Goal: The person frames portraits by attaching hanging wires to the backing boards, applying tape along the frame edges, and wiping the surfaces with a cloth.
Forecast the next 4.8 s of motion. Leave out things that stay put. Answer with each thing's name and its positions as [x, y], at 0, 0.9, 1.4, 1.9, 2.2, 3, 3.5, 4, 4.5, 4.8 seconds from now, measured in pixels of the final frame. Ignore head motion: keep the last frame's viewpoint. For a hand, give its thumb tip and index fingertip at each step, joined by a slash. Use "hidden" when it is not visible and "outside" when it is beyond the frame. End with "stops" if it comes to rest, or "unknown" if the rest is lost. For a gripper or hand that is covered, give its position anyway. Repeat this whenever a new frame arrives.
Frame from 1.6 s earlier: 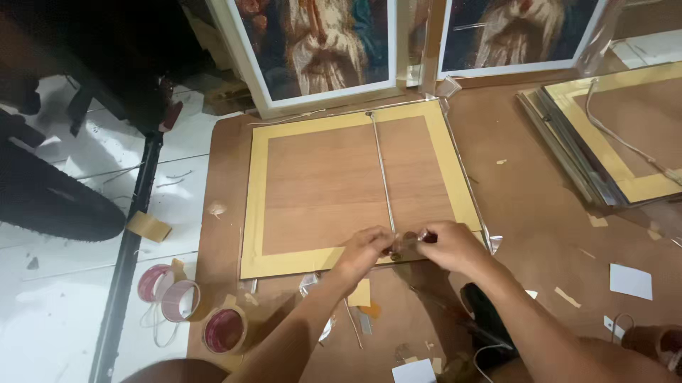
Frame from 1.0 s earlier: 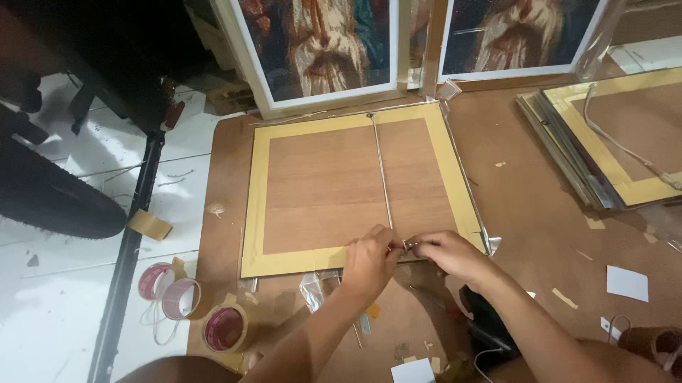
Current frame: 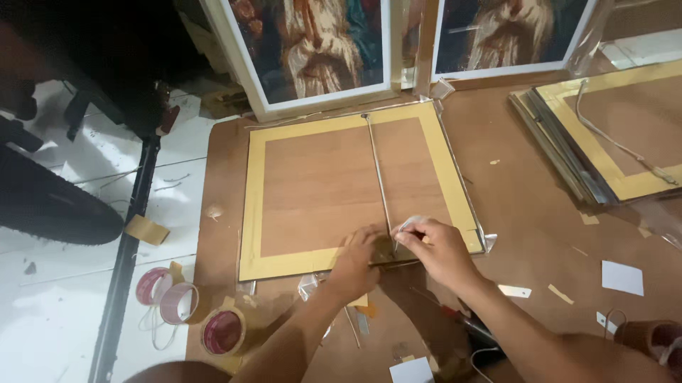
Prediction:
picture frame with yellow-taped brown backing: [354, 191] [326, 188] [425, 221] [400, 198] [389, 199] stops
white hanging cord: [379, 183] [356, 181] [417, 208] [409, 198] [397, 210] [379, 212] [380, 228] stops
left hand: [377, 269]/[387, 244] [332, 220]/[321, 255] [259, 211]/[264, 252] [333, 212]/[324, 226] [333, 236]/[335, 226] [247, 203]/[203, 222] [305, 229]/[303, 222] [300, 226]/[300, 226] [298, 228]/[299, 230] [289, 221]/[289, 220]
right hand: [396, 239]/[393, 238] [429, 196]/[411, 203] [471, 283]/[465, 283] [393, 272]/[382, 274] [366, 293]/[357, 301] [380, 222]/[380, 208] [372, 235]/[379, 225] [376, 234]/[380, 227] stops

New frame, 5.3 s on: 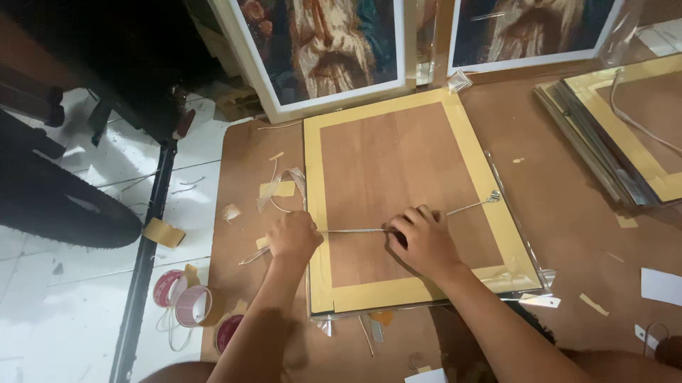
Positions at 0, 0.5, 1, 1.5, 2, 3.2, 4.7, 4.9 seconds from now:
left hand: [310, 235]/[309, 234] [309, 233]/[308, 227] [309, 231]/[306, 227] [309, 233]/[307, 228] [297, 220]/[297, 216] [309, 233]/[306, 236] [304, 230]/[302, 229] [309, 233]/[301, 230]
right hand: [391, 237]/[393, 229] [386, 235]/[389, 229] [389, 235]/[388, 229] [388, 232]/[389, 227] [388, 223]/[391, 219] [390, 222]/[390, 221] stops

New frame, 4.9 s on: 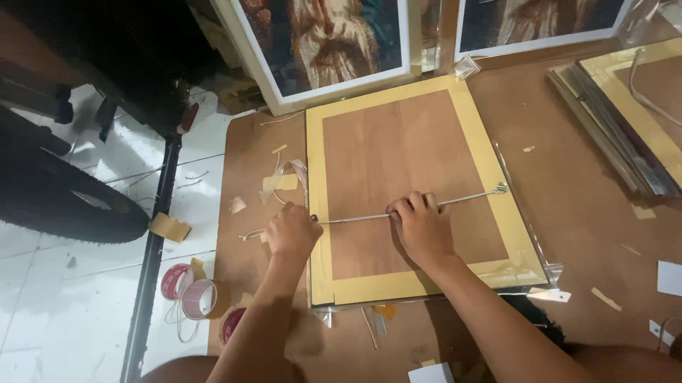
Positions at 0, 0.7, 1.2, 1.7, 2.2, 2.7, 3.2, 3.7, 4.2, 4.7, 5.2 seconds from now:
left hand: [310, 227]/[303, 224] [310, 227]/[302, 225] [311, 225]/[305, 230] [313, 230]/[311, 229] [304, 230]/[311, 228] [311, 226]/[310, 227] [302, 220]/[298, 221] [312, 227]/[315, 225] [310, 231]/[311, 230] [313, 227]/[310, 230] [292, 209]/[282, 207]

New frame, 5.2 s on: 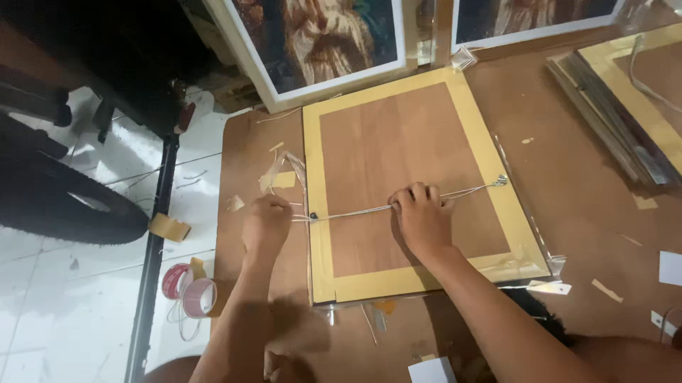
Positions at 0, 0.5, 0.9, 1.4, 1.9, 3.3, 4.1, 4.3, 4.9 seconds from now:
white hanging cord: [392, 206] [392, 206] [392, 206] [392, 207] [392, 205] [392, 208] [383, 240] [392, 255] [396, 273]
left hand: [289, 206]/[280, 205] [312, 224]/[312, 222] [304, 222]/[304, 217] [315, 224]/[313, 221] [309, 214]/[309, 217] [319, 218]/[310, 225] [326, 251]/[304, 244] [324, 251]/[303, 246] [295, 226]/[294, 224]
right hand: [398, 206]/[400, 205] [397, 207]/[399, 204] [397, 206]/[400, 206] [397, 207]/[400, 205] [397, 207]/[399, 206] [396, 208]/[398, 204] [363, 288]/[385, 240] [392, 312]/[391, 252] [386, 307]/[394, 274]

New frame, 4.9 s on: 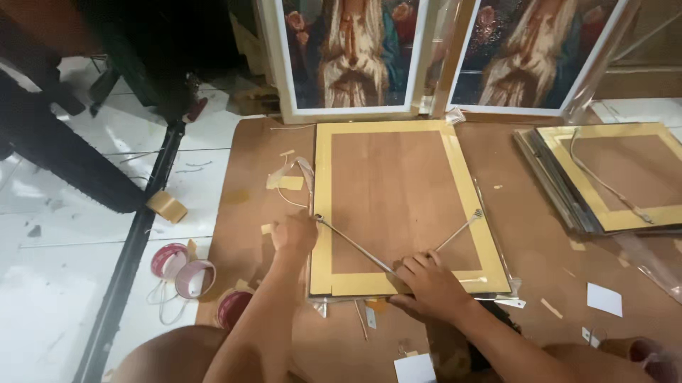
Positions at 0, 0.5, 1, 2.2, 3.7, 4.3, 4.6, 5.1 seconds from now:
white hanging cord: [397, 274] [405, 264] [405, 264] [406, 242] [401, 241] [410, 257] stops
left hand: [308, 223]/[304, 222] [318, 220]/[307, 222] [327, 235]/[313, 234] [323, 220]/[325, 211] [306, 203]/[305, 210] [348, 237]/[347, 241] [356, 267]/[359, 250] [195, 232]/[175, 230]
right hand: [389, 301]/[398, 273] [385, 280]/[397, 268] [326, 239]/[326, 236] [335, 213]/[336, 212] [346, 227]/[341, 232] [419, 278]/[421, 271] [410, 294]/[414, 290] [414, 287]/[415, 285]

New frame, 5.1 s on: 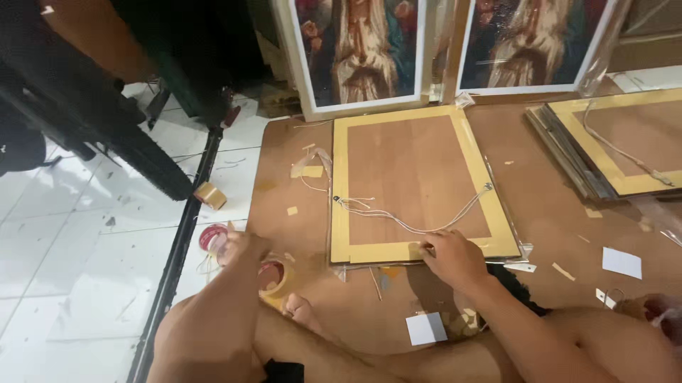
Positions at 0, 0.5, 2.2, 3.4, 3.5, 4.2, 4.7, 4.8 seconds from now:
thin tape roll with pinkish core: [231, 248] [368, 218] [340, 218] [318, 226] stops
brown packing tape roll: [631, 312] [631, 312] [631, 312] [489, 215] [446, 222] [414, 210] [420, 214] [425, 217]
left hand: [235, 212]/[219, 211] [367, 223]/[363, 205] [343, 229]/[341, 216] [422, 227]/[414, 214] [400, 215]/[399, 220] [408, 228]/[418, 221] [414, 231]/[419, 230] [419, 242]/[429, 233]
right hand: [423, 252]/[424, 250] [410, 234]/[408, 222] [473, 228]/[466, 222] [488, 182]/[506, 175] [447, 187]/[464, 181] [417, 220]/[423, 184] [423, 224]/[419, 193] [435, 208]/[425, 191]

